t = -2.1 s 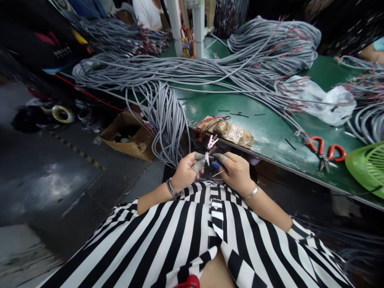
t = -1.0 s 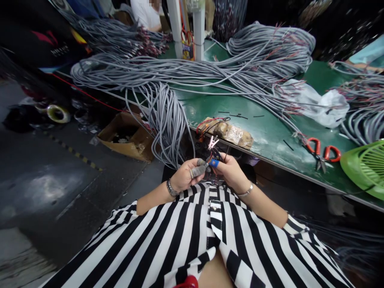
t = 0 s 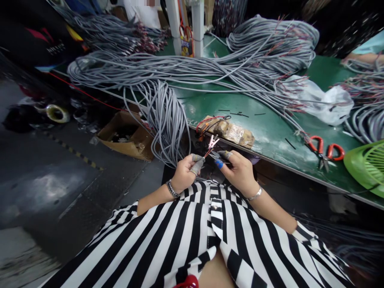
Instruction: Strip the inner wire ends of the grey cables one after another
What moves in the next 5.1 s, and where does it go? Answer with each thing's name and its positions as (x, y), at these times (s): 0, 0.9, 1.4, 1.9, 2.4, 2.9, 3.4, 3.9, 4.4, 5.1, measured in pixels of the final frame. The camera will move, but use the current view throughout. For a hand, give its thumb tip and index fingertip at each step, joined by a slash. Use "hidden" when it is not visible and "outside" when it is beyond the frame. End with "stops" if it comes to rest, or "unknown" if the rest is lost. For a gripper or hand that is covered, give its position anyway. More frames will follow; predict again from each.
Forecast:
small black-handled snips: (218, 157) (216, 160) (215, 167) (214, 166) (213, 167) (213, 167) (213, 167) (214, 165) (256, 141) (271, 133)
grey cable with coloured inner wires: (202, 160) (204, 162) (206, 164) (205, 163) (205, 165) (206, 166) (205, 165) (206, 166) (202, 171) hidden
left hand: (205, 163)/(204, 162) (207, 165)/(204, 166) (208, 169)/(207, 168) (206, 169)/(205, 167) (210, 169)/(203, 170) (206, 169)/(207, 169) (206, 170)/(206, 170) (208, 169)/(206, 171) (206, 175)/(205, 173) (195, 93)/(194, 82)
right hand: (219, 161)/(222, 163) (217, 165)/(217, 162) (214, 170)/(214, 172) (213, 171)/(212, 172) (212, 170)/(211, 173) (211, 171)/(211, 172) (211, 171)/(214, 175) (212, 170)/(216, 175) (253, 143)/(255, 147) (268, 137)/(272, 133)

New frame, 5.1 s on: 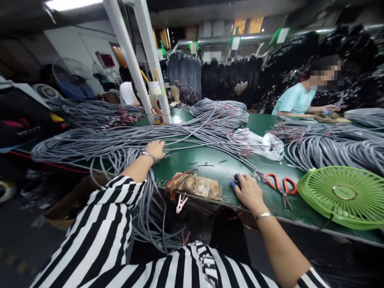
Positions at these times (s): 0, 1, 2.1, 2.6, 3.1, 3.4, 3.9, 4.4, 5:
small black-handled snips: (236, 179) (237, 180) (237, 181) (240, 186) stops
grey cable with coloured inner wires: (163, 150) (208, 179) (177, 208) (180, 211) (156, 226) (143, 219) (161, 259) (158, 235) (167, 231)
left hand: (165, 154)/(164, 145) (204, 180)/(205, 175) (171, 211)/(174, 203) (178, 209)/(178, 203) (153, 217)/(159, 208) (53, 207)/(65, 208) (127, 253)/(128, 252) (160, 235)/(165, 230) (167, 234)/(165, 235)
right hand: (234, 184)/(237, 178) (234, 185)/(237, 179) (234, 185)/(236, 179) (232, 233)/(225, 211) (243, 235)/(237, 232) (241, 248)/(236, 244) (178, 273)/(185, 265) (151, 276)/(160, 263) (172, 240)/(179, 219)

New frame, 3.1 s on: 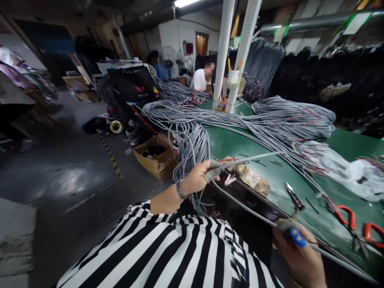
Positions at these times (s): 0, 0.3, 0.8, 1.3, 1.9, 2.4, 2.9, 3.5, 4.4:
grey cable with coloured inner wires: (215, 181) (212, 170) (206, 206) (209, 189) (217, 190) (208, 179) (216, 194) (212, 188) (218, 188)
left hand: (222, 171)/(223, 170) (169, 139)/(172, 143) (181, 190)/(181, 190) (217, 188)/(216, 188) (217, 192)/(215, 192) (208, 183)/(209, 187) (213, 195)/(210, 197) (211, 189)/(209, 191) (215, 191)/(217, 187)
right hand: (290, 230)/(282, 225) (285, 237)/(277, 233) (229, 216)/(228, 217) (198, 210)/(202, 208) (221, 197)/(228, 187) (226, 193)/(227, 200) (221, 190)/(222, 191) (228, 194)/(230, 201) (229, 192)/(234, 185)

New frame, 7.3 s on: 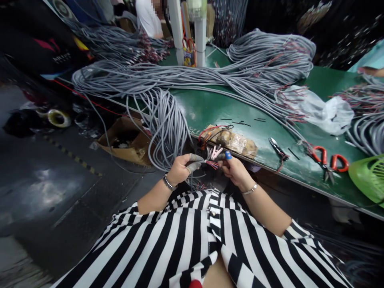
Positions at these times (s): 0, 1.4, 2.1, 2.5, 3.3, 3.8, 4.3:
grey cable with coloured inner wires: (202, 162) (206, 166) (203, 179) (202, 163) (206, 162) (205, 169) (202, 164)
left hand: (202, 165)/(202, 161) (208, 169)/(207, 167) (202, 182)/(205, 178) (200, 165)/(201, 161) (205, 165)/(206, 161) (203, 172)/(205, 169) (200, 166)/(201, 162)
right hand: (227, 151)/(221, 161) (224, 145)/(215, 156) (216, 165)/(221, 168) (223, 150)/(217, 160) (219, 146)/(213, 154) (225, 149)/(216, 159) (219, 146)/(217, 156)

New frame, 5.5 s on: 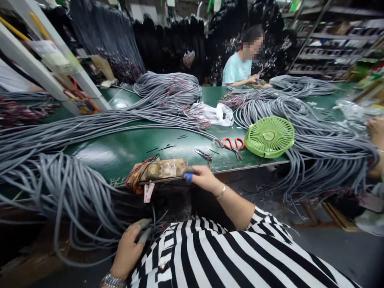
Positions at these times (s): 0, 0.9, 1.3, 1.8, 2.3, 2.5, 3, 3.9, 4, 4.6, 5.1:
grey cable with coloured inner wires: hidden (179, 145) (147, 254) (113, 247) (138, 232) (137, 228) (114, 232) (121, 231) (126, 231) (146, 251) (138, 210)
left hand: (143, 232)/(149, 222) (126, 239)/(127, 225) (143, 274)/(141, 283) (113, 263)/(128, 255) (145, 240)/(147, 235) (135, 231)/(141, 236) (104, 241)/(120, 236) (113, 241)/(127, 237) (118, 239)/(130, 238) (138, 261)/(149, 255) (135, 215)/(138, 211)
right hand: (184, 175)/(184, 177) (190, 152)/(190, 149) (157, 251)/(162, 247) (127, 242)/(125, 219) (139, 231)/(148, 231) (140, 230)/(148, 229) (145, 221)/(148, 215) (147, 218)/(150, 213) (137, 233)/(135, 214) (148, 228)/(161, 220) (147, 188)/(153, 195)

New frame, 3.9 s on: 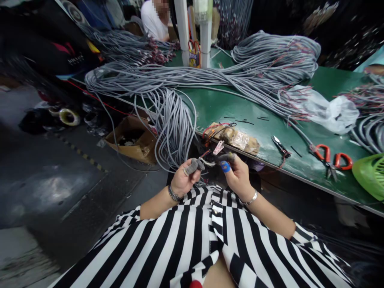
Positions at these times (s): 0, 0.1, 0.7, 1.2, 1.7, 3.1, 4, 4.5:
grey cable with coloured inner wires: (200, 161) (203, 163) (208, 185) (208, 156) (209, 155) (205, 165) (208, 156) (211, 158)
left hand: (196, 163)/(200, 168) (199, 164)/(200, 169) (206, 187)/(207, 189) (207, 157)/(207, 157) (210, 156)/(210, 156) (204, 167)/(205, 165) (209, 158)/(209, 157) (213, 159)/(212, 160)
right hand: (218, 164)/(219, 163) (210, 169)/(212, 156) (216, 172)/(222, 174) (223, 143)/(220, 152) (225, 142)/(220, 153) (221, 147)/(216, 160) (225, 139)/(220, 151) (222, 139)/(218, 149)

